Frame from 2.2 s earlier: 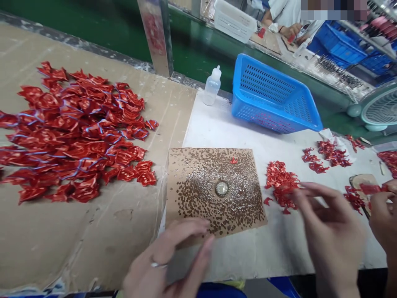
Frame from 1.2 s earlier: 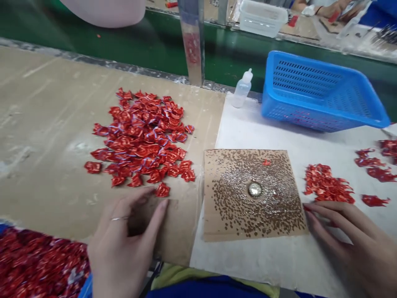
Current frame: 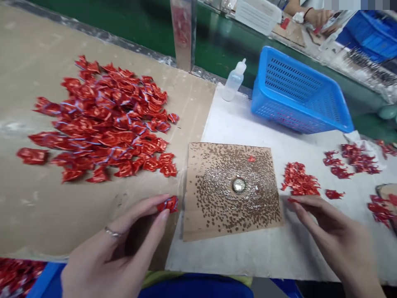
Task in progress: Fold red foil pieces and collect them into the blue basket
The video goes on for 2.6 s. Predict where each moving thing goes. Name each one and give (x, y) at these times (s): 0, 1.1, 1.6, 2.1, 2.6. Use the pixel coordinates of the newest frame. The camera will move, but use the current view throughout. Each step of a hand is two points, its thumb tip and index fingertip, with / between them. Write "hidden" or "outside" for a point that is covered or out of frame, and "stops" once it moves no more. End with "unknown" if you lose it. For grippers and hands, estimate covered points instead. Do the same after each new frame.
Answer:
red foil piece with blue stripe: hidden hidden hidden (196, 209) (232, 222)
small red piece: (291, 200) (246, 185) (251, 190) (276, 208) (283, 224)
right hand: (297, 206)/(293, 202) (253, 186)/(256, 188) (258, 188)/(268, 192) (283, 209)/(293, 213) (291, 223)/(308, 232)

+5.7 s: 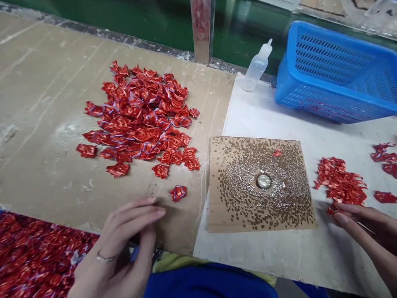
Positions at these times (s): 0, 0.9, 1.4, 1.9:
red foil piece with blue stripe: (178, 193) (183, 194) (186, 194) hidden
small red piece: hidden (269, 180) (281, 185) (294, 210)

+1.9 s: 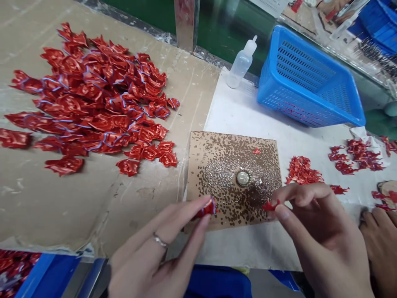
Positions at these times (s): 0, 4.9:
small red piece: (269, 207) (341, 221)
right hand: (277, 201)/(293, 209) (259, 179)/(264, 182)

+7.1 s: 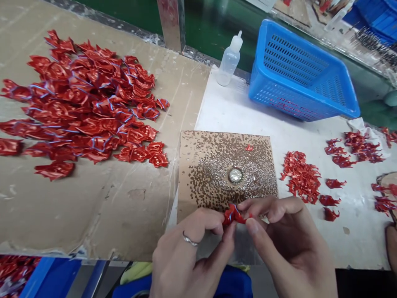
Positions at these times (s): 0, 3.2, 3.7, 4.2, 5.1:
red foil piece with blue stripe: (231, 215) (323, 163) stops
red foil piece with blue stripe: (158, 159) (161, 165) (148, 191) (145, 198) (161, 195)
left hand: (224, 224)/(222, 238) (159, 170)/(162, 161) (129, 199)/(144, 197) (138, 206)/(140, 195) (153, 206)/(159, 194)
right hand: (250, 221)/(268, 227) (288, 183)/(281, 180) unknown

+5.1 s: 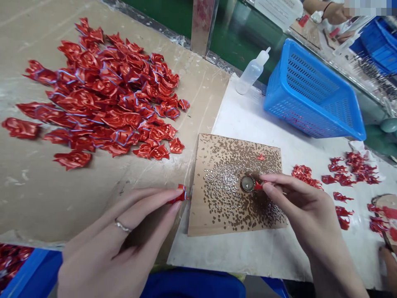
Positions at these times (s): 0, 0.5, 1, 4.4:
red foil piece with blue stripe: (178, 195) (237, 212) (242, 214) hidden
small red piece: (258, 187) (276, 212) (254, 216) hidden
left hand: (170, 205)/(180, 193) (228, 218)/(232, 217) (234, 218)/(232, 233) outside
right hand: (263, 184)/(259, 179) (281, 206)/(284, 202) (259, 216)/(263, 210) unknown

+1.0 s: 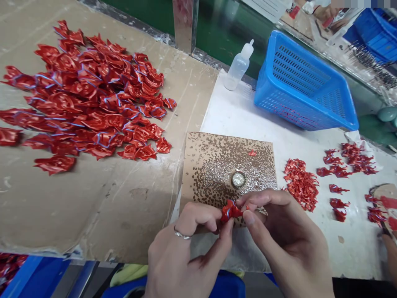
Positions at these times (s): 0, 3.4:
left hand: (221, 217)/(217, 231) outside

